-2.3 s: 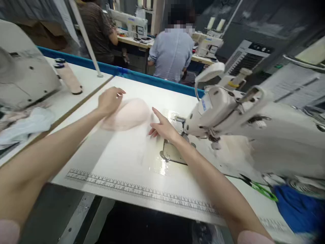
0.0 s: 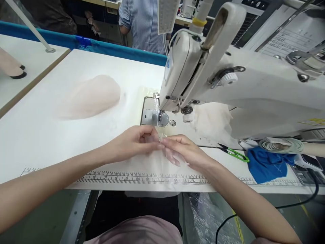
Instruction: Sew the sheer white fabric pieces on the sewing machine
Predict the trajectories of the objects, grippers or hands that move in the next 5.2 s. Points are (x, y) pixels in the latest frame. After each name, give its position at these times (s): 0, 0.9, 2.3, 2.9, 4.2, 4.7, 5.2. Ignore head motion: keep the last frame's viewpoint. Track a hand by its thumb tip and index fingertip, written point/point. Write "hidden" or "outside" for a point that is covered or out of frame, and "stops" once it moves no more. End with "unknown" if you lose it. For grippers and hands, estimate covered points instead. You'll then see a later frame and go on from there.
sheer white fabric piece: (157, 161) (157, 147) (158, 151) (160, 141) (161, 134) (161, 133) (162, 131)
left hand: (164, 143)/(157, 145) (156, 133)/(154, 136) (157, 137)/(157, 139) (156, 137)/(160, 132) (159, 133)/(162, 124) (159, 133)/(163, 124) (157, 135)/(159, 129)
right hand: (161, 139)/(171, 158) (161, 135)/(163, 131) (164, 145)/(163, 146) (162, 128)/(162, 130) (170, 129)/(165, 122) (170, 128)/(165, 120) (174, 128)/(168, 122)

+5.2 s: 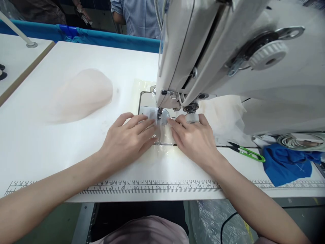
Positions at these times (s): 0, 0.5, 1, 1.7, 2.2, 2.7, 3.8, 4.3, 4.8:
sheer white fabric piece: (161, 133) (161, 137) (161, 128) (159, 136) (160, 130) (160, 129) (159, 124) (159, 121) (157, 118)
left hand: (155, 138)/(158, 130) (145, 135)/(150, 142) (162, 129)/(149, 138) (154, 149)/(163, 140) (154, 136)/(163, 127) (153, 139)/(162, 130) (151, 133)/(161, 125) (152, 128)/(161, 122) (153, 127)/(160, 119)
right hand: (175, 127)/(169, 121) (170, 141)/(168, 140) (176, 126)/(167, 126) (171, 140)/(166, 145) (170, 129)/(163, 133) (168, 130)/(164, 133) (169, 128)/(162, 129) (169, 125)/(162, 125) (167, 123)/(163, 121)

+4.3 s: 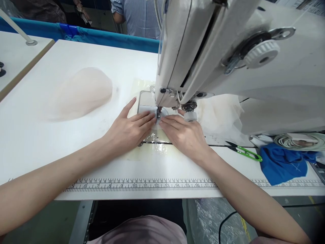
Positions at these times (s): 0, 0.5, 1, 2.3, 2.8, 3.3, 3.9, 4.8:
sheer white fabric piece: (158, 120) (157, 117) (154, 120) (160, 128) (160, 127) (158, 129) (158, 127) (157, 124)
left hand: (151, 127)/(160, 121) (152, 125)/(159, 118) (154, 132)/(150, 122) (156, 137)/(161, 123) (157, 137)/(161, 123) (157, 148)/(161, 125) (151, 139)/(159, 133) (149, 135)/(159, 130)
right hand: (168, 124)/(161, 124) (166, 122)/(162, 120) (172, 124)/(162, 124) (172, 127)/(164, 119) (171, 127)/(163, 117) (169, 140)/(159, 130) (165, 136)/(159, 137) (164, 135)/(159, 132)

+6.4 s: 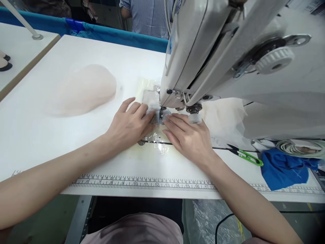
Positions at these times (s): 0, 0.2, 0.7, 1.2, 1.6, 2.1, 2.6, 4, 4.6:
sheer white fabric piece: (156, 115) (160, 129) (157, 137) (156, 137) (155, 135) (154, 139) (154, 143) (154, 152) (161, 140)
left hand: (154, 123)/(155, 112) (154, 138)/(165, 133) (159, 131)/(152, 131) (160, 134)/(154, 133) (148, 129)/(155, 125) (158, 132)/(139, 134) (156, 132)/(161, 129) (156, 143)/(156, 144) (151, 138)/(160, 136)
right hand: (167, 129)/(164, 122) (169, 129)/(165, 123) (154, 142)/(156, 134) (158, 141)/(160, 129) (161, 134)/(163, 130) (162, 133)/(162, 134) (163, 133)/(162, 133) (166, 146)/(162, 154) (162, 126)/(161, 130)

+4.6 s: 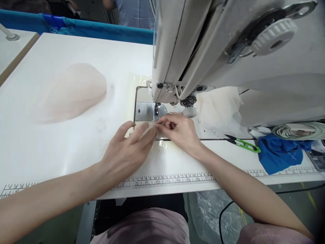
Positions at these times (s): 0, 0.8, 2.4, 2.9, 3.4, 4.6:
sheer white fabric piece: (157, 137) (157, 129) hidden hidden (157, 116) (156, 123)
left hand: (147, 137)/(157, 133) (153, 128)/(160, 118) unknown
right hand: (157, 123)/(158, 127) (164, 125)/(161, 118) unknown

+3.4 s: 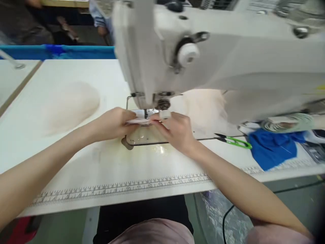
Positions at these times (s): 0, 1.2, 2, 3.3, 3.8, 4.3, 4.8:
sheer white fabric piece: (144, 121) (144, 128) (144, 124) (145, 121) (138, 122) (143, 122) (144, 123)
left hand: (136, 126)/(132, 132) (138, 136)/(148, 129) (137, 135)/(146, 128) (143, 136)/(145, 120) (130, 124)/(142, 120) (133, 126)/(144, 125) (134, 131)/(148, 123)
right hand: (152, 118)/(153, 122) (154, 134)/(150, 137) (156, 129)/(149, 127) (159, 124)/(150, 122) (150, 133)/(141, 134) (150, 129)/(151, 126) (151, 126)/(151, 121)

